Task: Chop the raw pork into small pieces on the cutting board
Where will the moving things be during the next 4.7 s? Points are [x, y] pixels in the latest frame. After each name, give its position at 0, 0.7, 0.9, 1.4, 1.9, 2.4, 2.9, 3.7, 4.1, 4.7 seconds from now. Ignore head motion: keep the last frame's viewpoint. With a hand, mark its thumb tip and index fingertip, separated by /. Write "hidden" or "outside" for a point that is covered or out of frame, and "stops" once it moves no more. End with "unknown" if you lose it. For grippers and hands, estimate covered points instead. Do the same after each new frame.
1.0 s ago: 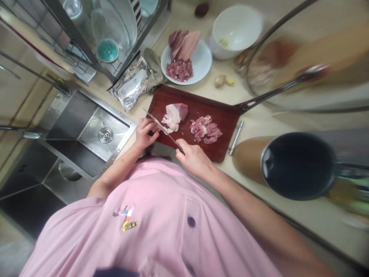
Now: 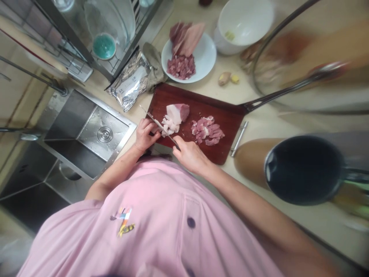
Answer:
steel cleaver: [160, 126] [169, 115] [172, 115] [172, 124] [166, 134] [166, 133] [168, 125] [166, 134] [165, 132] [165, 135]
right hand: [176, 149]/[174, 144] [183, 138]/[179, 133] [185, 140]/[182, 135] [184, 147]/[180, 142] [184, 158]/[181, 154] [178, 151]/[176, 147] [183, 149]/[180, 144] [176, 151]/[174, 147] [178, 150]/[174, 146] [182, 158]/[178, 153]

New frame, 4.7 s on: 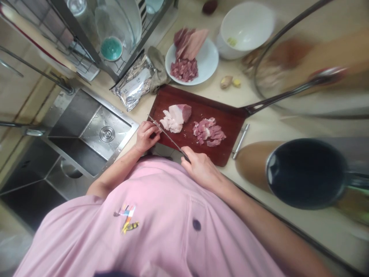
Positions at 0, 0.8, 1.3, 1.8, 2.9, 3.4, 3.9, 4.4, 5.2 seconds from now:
steel cleaver: [167, 135] [156, 126] [169, 126] [171, 127] [171, 132] [168, 127] [165, 123] [164, 122] [162, 120]
small strip of pork fat: [156, 131] [156, 132] [157, 129] [160, 124] [162, 125] [161, 125] [160, 126] stops
left hand: [159, 132]/[158, 132] [159, 133]/[158, 133] [161, 130]/[161, 125] [160, 132]/[163, 129] stops
right hand: [183, 158]/[180, 153] [173, 147]/[171, 142] [183, 149]/[179, 145] [183, 152]/[179, 148] [181, 158]/[178, 153] [177, 153]/[175, 150] [171, 144]/[169, 142] unknown

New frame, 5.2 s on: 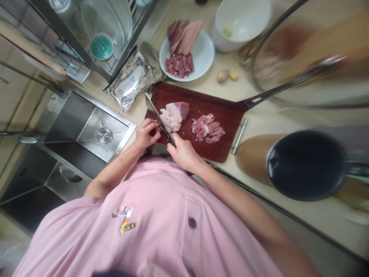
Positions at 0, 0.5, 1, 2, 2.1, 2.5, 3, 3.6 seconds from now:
steel cleaver: [159, 120] [153, 112] [156, 116] [161, 122] [160, 121] [163, 123] [166, 124] [159, 123]
small strip of pork fat: [156, 128] [155, 129] [157, 126] [155, 122] stops
left hand: [158, 130]/[160, 128] [158, 130]/[159, 128] [155, 129]/[159, 122] [156, 121]/[155, 118] [155, 120]/[154, 118] [152, 119]/[152, 117] [155, 120]/[155, 118] [157, 121]/[154, 121]
right hand: [169, 143]/[166, 140] [164, 138]/[162, 133] unknown

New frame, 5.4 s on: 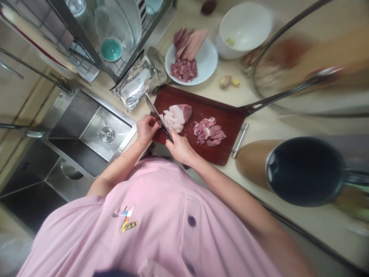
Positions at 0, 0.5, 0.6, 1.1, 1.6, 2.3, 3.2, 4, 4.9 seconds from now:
steel cleaver: [159, 119] [162, 125] [163, 126] [166, 133] [170, 129] [166, 133] [187, 118] [226, 135] [241, 118]
small strip of pork fat: [158, 122] [162, 116] [164, 115] [137, 113] [157, 127] [158, 126] [160, 121] hidden hidden
left hand: [156, 123]/[156, 122] [158, 118]/[164, 116] [161, 118]/[164, 117] [139, 114]/[141, 113] [153, 128]/[156, 126] [156, 129]/[160, 129] [165, 132]/[161, 113] [170, 130]/[171, 116] [170, 84]/[192, 74]

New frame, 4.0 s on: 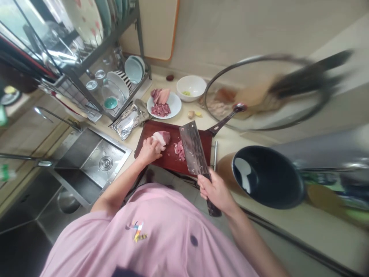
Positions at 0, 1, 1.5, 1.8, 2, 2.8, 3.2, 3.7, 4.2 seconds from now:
steel cleaver: [194, 151] [204, 139] [198, 132] [202, 131] [201, 132] [191, 140] [195, 139] [206, 144] [205, 138]
handful of pork fat slices: [156, 145] [156, 142] [156, 142] [156, 142] [154, 141] [153, 145] [145, 138] [160, 122] [173, 108]
left hand: [159, 154]/[158, 142] [156, 120]/[171, 113] [161, 122]/[164, 117] [162, 124]/[162, 113] [160, 149]/[156, 133] [151, 147]/[154, 146] [149, 136]/[146, 135] unknown
right hand: [197, 173]/[201, 177] [205, 159]/[203, 162] [199, 151]/[199, 154] [203, 154]/[204, 158] [204, 156]/[206, 160] [198, 166]/[199, 165] [200, 164]/[203, 166] [206, 166]/[207, 168] [206, 160]/[205, 162]

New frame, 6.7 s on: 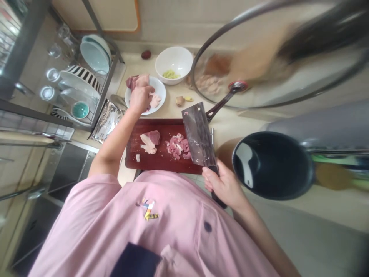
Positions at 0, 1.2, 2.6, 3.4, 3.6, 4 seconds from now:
steel cleaver: [199, 136] hidden [156, 154] [146, 145] [146, 145] [142, 141]
chunk of raw pork with fat: [152, 138] [146, 136] [146, 146] stops
handful of pork fat slices: [152, 98] [153, 106] stops
left hand: [152, 99]/[154, 96] [145, 141]/[147, 131] [150, 150]/[148, 147] stops

